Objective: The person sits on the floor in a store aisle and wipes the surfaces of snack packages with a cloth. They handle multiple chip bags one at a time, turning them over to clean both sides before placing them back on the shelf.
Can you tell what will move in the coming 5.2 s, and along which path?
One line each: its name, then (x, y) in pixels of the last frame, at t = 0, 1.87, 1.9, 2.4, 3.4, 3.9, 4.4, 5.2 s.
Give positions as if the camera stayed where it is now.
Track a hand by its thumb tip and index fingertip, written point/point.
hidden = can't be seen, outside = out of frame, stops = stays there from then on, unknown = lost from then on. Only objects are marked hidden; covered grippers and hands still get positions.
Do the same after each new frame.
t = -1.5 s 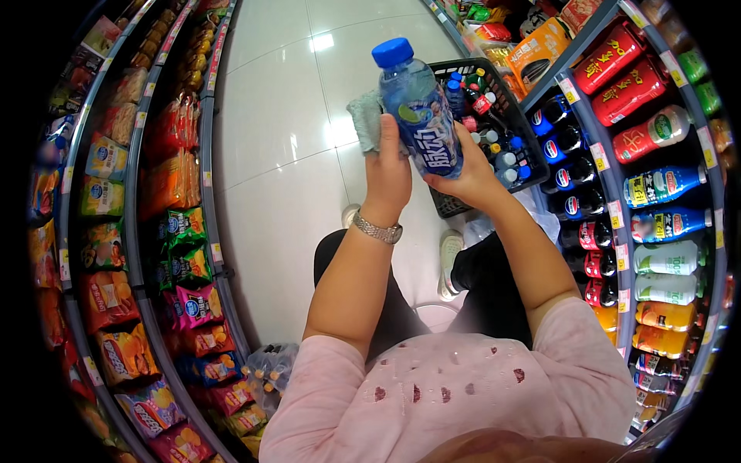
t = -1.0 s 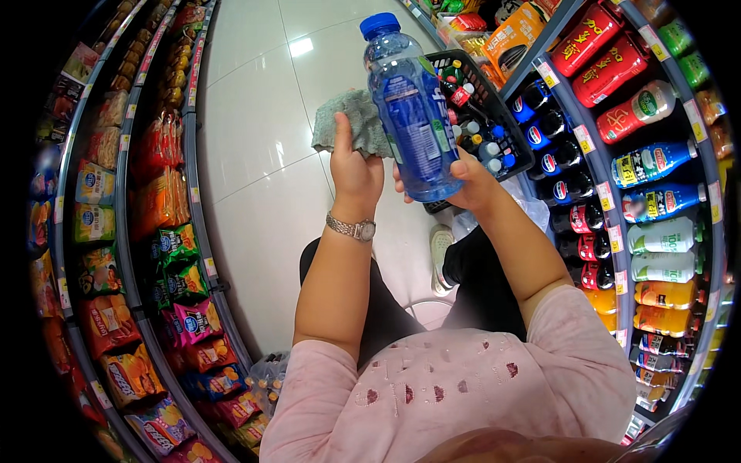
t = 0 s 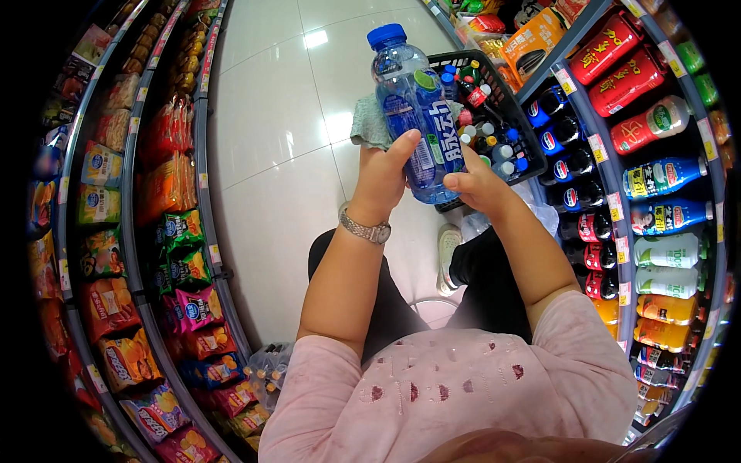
blue Mizone drink bottle: (417, 118) (407, 108) (407, 109) (407, 117) (472, 146) (491, 146) (479, 141) (473, 140)
light green cleaning cloth: (373, 122) (373, 121) (372, 122) (370, 131) (391, 134) (443, 197) (442, 207) (376, 154)
left hand: (413, 130)/(412, 104) (425, 128)/(405, 98) (428, 131)/(404, 99) (438, 153)/(396, 105) (386, 135)/(390, 122) (395, 144)/(436, 151) (393, 137)/(438, 154) (430, 188)/(399, 129)
right hand: (446, 180)/(417, 137) (416, 168)/(444, 112) (416, 169)/(443, 112) (421, 169)/(433, 113) (530, 116)/(530, 104) (574, 117)/(558, 93) (550, 102)/(540, 92) (555, 104)/(535, 93)

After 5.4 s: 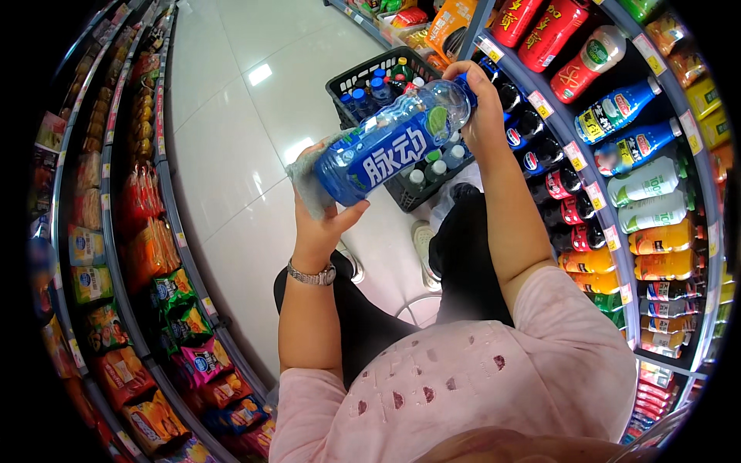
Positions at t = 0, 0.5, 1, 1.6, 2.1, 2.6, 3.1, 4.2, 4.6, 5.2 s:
blue Mizone drink bottle: (394, 139) (396, 136) (388, 138) (401, 121) (395, 131) (387, 144) stops
light green cleaning cloth: (308, 183) (326, 176) (330, 167) (293, 154) (308, 149) (307, 151) (294, 145) (280, 153) (284, 157) (256, 176)
left hand: (370, 205)/(320, 147) (380, 203)/(330, 151) (342, 169)/(327, 134) (267, 159)/(282, 150) (281, 152)/(297, 145) (281, 153)/(296, 146) (264, 155)/(280, 139) (248, 174)/(265, 152) (247, 184)/(269, 153) (226, 193)/(238, 172)
right hand: (469, 71)/(449, 73) (464, 64)/(444, 72) (434, 77)/(434, 97) (429, 87)/(438, 89) (395, 115)/(407, 105) (390, 146)/(391, 132) (395, 155)/(387, 145) (374, 151)/(376, 120) (360, 149)/(361, 136) (389, 116)/(390, 113)

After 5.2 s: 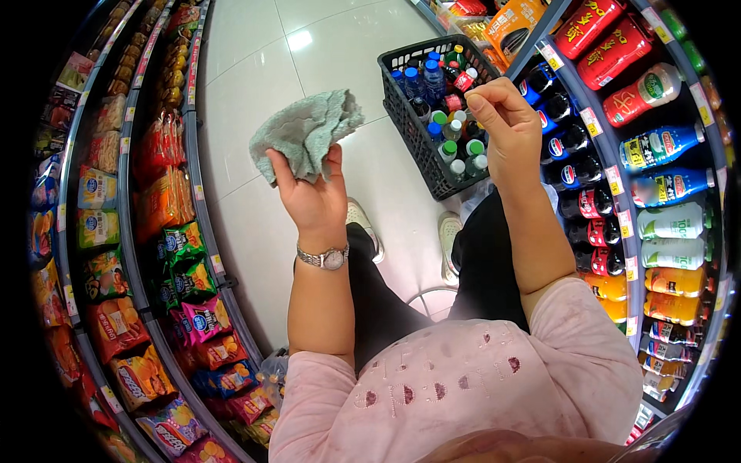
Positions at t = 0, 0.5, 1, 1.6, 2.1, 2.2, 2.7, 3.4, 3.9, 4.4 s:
light green cleaning cloth: (304, 135) (293, 137) (294, 136) (294, 138) (313, 125) (336, 114) (353, 99) (338, 102) (351, 104) (347, 104)
left hand: (267, 149)/(285, 128) (258, 156)/(275, 132) (258, 156)/(275, 132) (256, 155)/(274, 133) (277, 141)/(294, 121) (298, 125)/(318, 106) (318, 108)/(342, 90) (304, 113)/(326, 98) (316, 110)/(342, 93) (313, 112)/(338, 95)
right hand: (468, 101)/(469, 98) (501, 104)/(492, 110) (495, 112)/(485, 121) (459, 140)/(464, 130) (432, 170)/(434, 158) (411, 184)/(407, 183) (398, 173)/(396, 180) (425, 159)/(418, 165) (389, 186)/(393, 190) (388, 186)/(391, 188)

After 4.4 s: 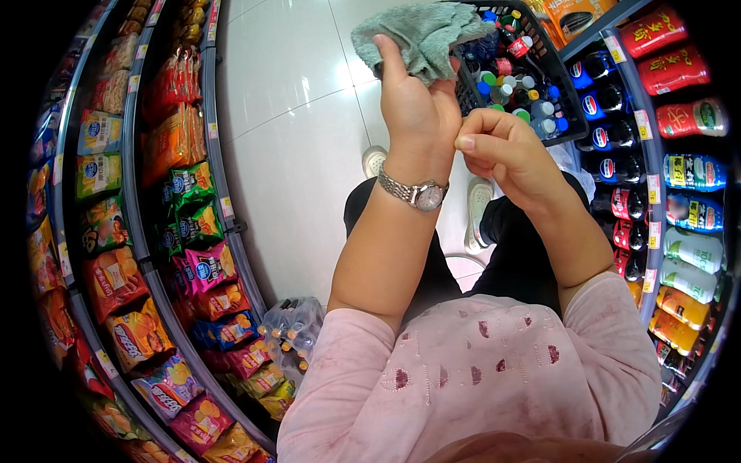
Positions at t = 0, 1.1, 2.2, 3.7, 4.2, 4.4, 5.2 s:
light green cleaning cloth: (419, 38) (410, 39) (407, 36) (424, 58) (467, 84) (456, 81) (363, 61)
left hand: (375, 40)/(409, 25) (368, 45)/(399, 31) (378, 42)/(407, 26) (357, 55)/(403, 28) (432, 63)/(457, 54) (417, 63)/(439, 51) (321, 62)/(341, 51)
right hand: (464, 143)/(464, 146) (463, 145)/(459, 150) (481, 117)/(447, 157) (481, 90)/(478, 80) (523, 74)/(520, 61) (550, 55)/(544, 48) (459, 105)/(460, 101)

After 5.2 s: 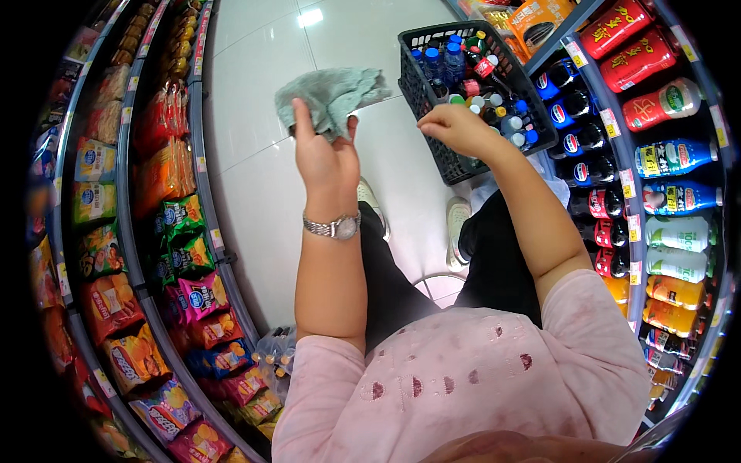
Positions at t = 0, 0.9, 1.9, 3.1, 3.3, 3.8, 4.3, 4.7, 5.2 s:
light green cleaning cloth: (330, 98) (414, 116) (448, 117) (386, 122) (419, 115) (409, 106) (385, 110) (418, 105) (412, 109)
left hand: (293, 102)/(310, 91) (403, 95)/(420, 99) (414, 120)/(411, 114) (320, 86)/(341, 73) (323, 86)/(346, 72) (321, 88)/(342, 73) (312, 94)/(328, 81) (350, 95)/(341, 88) (355, 104)/(352, 88)
right hand: (423, 130)/(424, 126) (435, 118)/(430, 102) (489, 82)/(483, 81) (459, 78)/(421, 111) (506, 65)/(457, 78) (490, 67)/(449, 68) (457, 77)/(440, 82) (477, 74)/(483, 61) (475, 100)/(469, 80)

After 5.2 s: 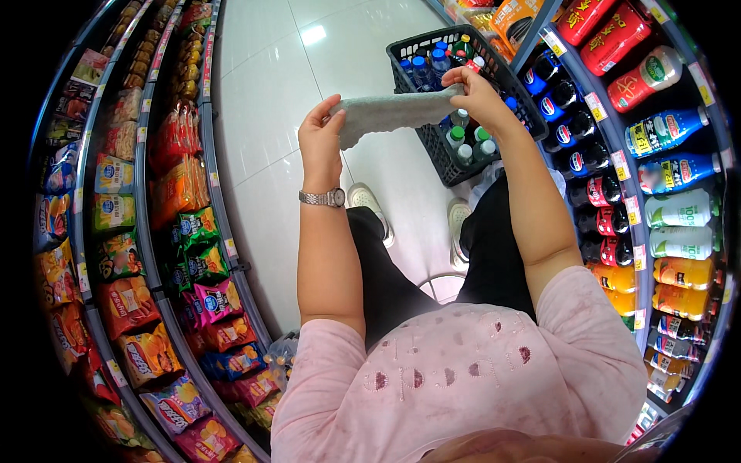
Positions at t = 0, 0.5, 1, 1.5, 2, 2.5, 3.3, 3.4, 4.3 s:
light green cleaning cloth: (394, 113) (394, 112) (421, 123) (420, 132) (408, 152) (381, 145) (391, 137) stops
left hand: (342, 113)/(339, 100) (343, 115)/(340, 107) (342, 113)/(348, 118) (328, 124)/(347, 128) (442, 163)/(428, 119) (404, 133)/(399, 102) (380, 114)/(411, 99) (364, 109)/(408, 96) (353, 112)/(404, 95)
right hand: (451, 99)/(444, 82) (454, 96)/(448, 92) (475, 85)/(466, 79) (484, 81)/(468, 68) (456, 84)/(447, 80) (447, 71)/(416, 84) (428, 98)/(432, 92) (422, 101)/(432, 94) (412, 113)/(416, 103)

